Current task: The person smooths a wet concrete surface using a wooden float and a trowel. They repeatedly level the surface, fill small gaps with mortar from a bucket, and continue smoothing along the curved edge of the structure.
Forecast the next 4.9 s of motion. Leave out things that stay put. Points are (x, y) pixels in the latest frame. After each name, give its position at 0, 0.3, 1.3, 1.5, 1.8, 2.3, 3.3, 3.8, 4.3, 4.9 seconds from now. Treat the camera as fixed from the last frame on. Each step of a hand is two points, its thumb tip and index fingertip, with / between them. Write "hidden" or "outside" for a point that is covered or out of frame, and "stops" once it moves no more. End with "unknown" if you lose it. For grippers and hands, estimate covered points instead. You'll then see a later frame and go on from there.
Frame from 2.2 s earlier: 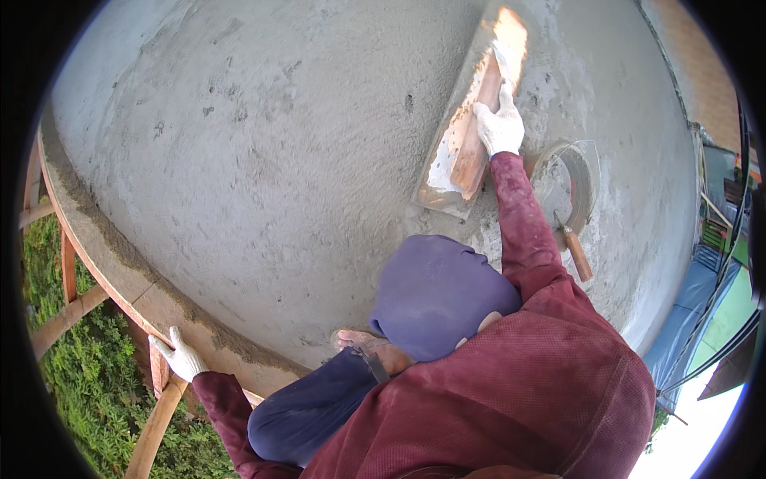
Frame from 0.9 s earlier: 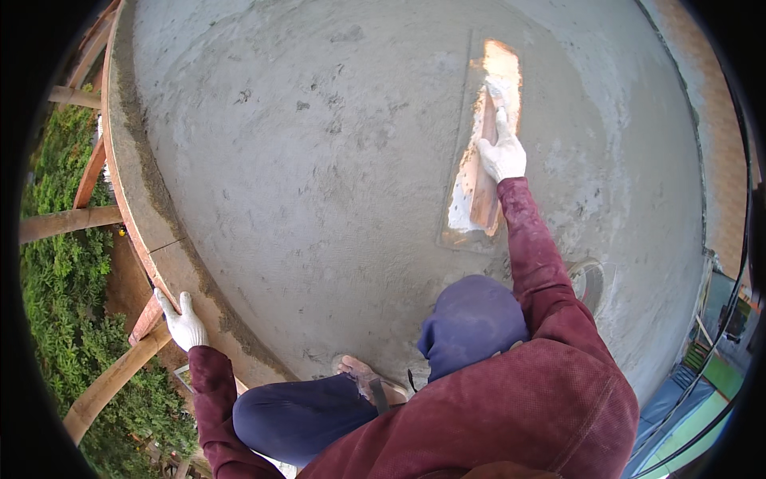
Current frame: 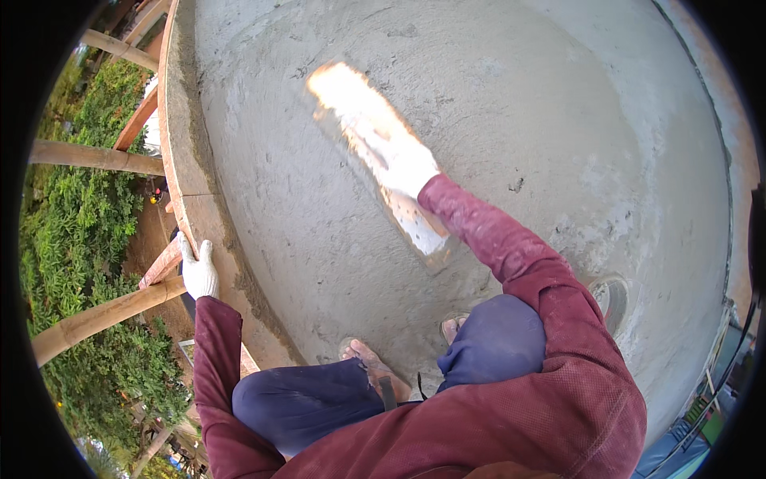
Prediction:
long wooden float: (378, 162) (448, 126) (382, 236) stops
metal trowel with wooden handle: (586, 348) (586, 348) (586, 348) (586, 348) (580, 342) (577, 335) (628, 252) (507, 89) (450, 99) (416, 111)
left hand: (201, 246)/(177, 236) (201, 246)/(176, 237) (191, 243)/(168, 235) (194, 237)/(170, 231) (193, 234)/(171, 227) (190, 233)/(169, 226) (196, 243)/(173, 233) (196, 248)/(172, 238) (197, 251)/(173, 240) (202, 241)/(178, 231)
right hand: (376, 162)/(365, 129) (446, 126)/(454, 89) (538, 249)/(538, 234) (622, 347)/(630, 347) (576, 367)/(587, 359) (571, 361)/(585, 340) (623, 284)/(628, 247) (533, 114)/(531, 94) (476, 115)/(476, 111) (440, 131)/(443, 124)

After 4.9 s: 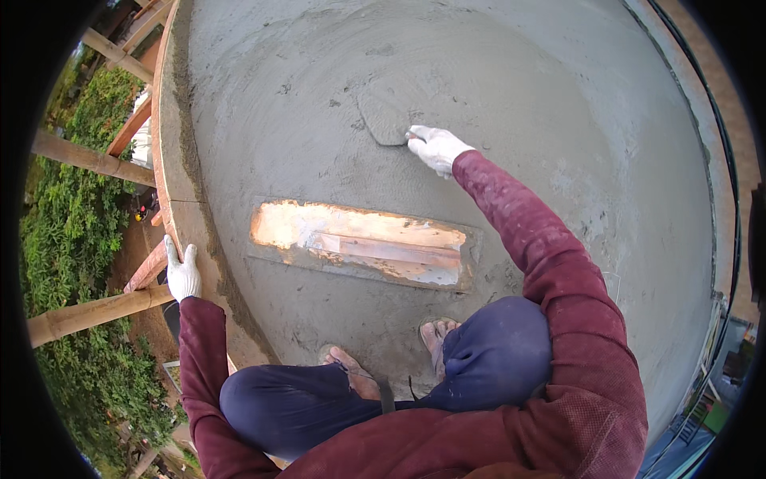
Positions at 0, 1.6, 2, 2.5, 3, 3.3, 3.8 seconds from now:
long wooden float: (361, 244) (450, 128) (456, 138) (486, 114) (471, 118) (399, 145) (383, 155)
right hand: (416, 140)/(420, 135) (462, 140)/(460, 112) (472, 140)/(472, 111) (490, 108)/(497, 84) (471, 110)/(481, 82) (404, 161)/(405, 123) (384, 152)/(376, 117)

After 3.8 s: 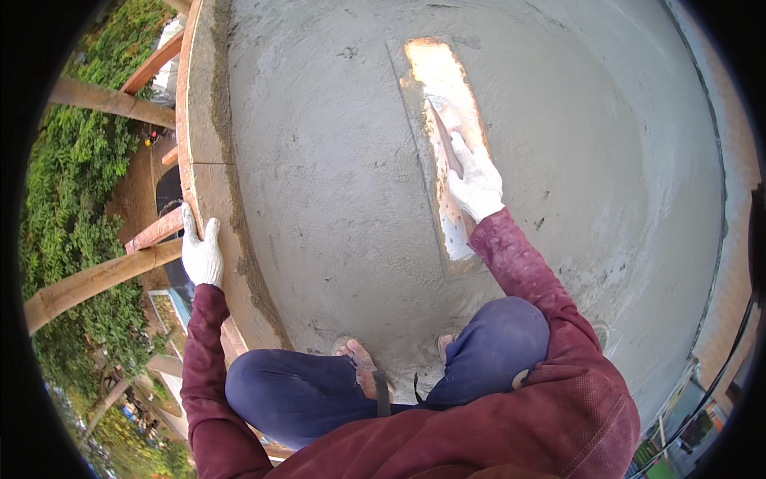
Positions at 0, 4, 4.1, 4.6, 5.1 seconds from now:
long wooden float: (445, 150) (357, 384) (356, 381) (326, 349) (331, 347)
left hand: (212, 221)/(185, 205) (250, 325)/(216, 304) stops
right hand: (453, 154)/(456, 114) (354, 431)/(348, 400) (353, 423)/(346, 393) (305, 334)/(292, 292) unknown

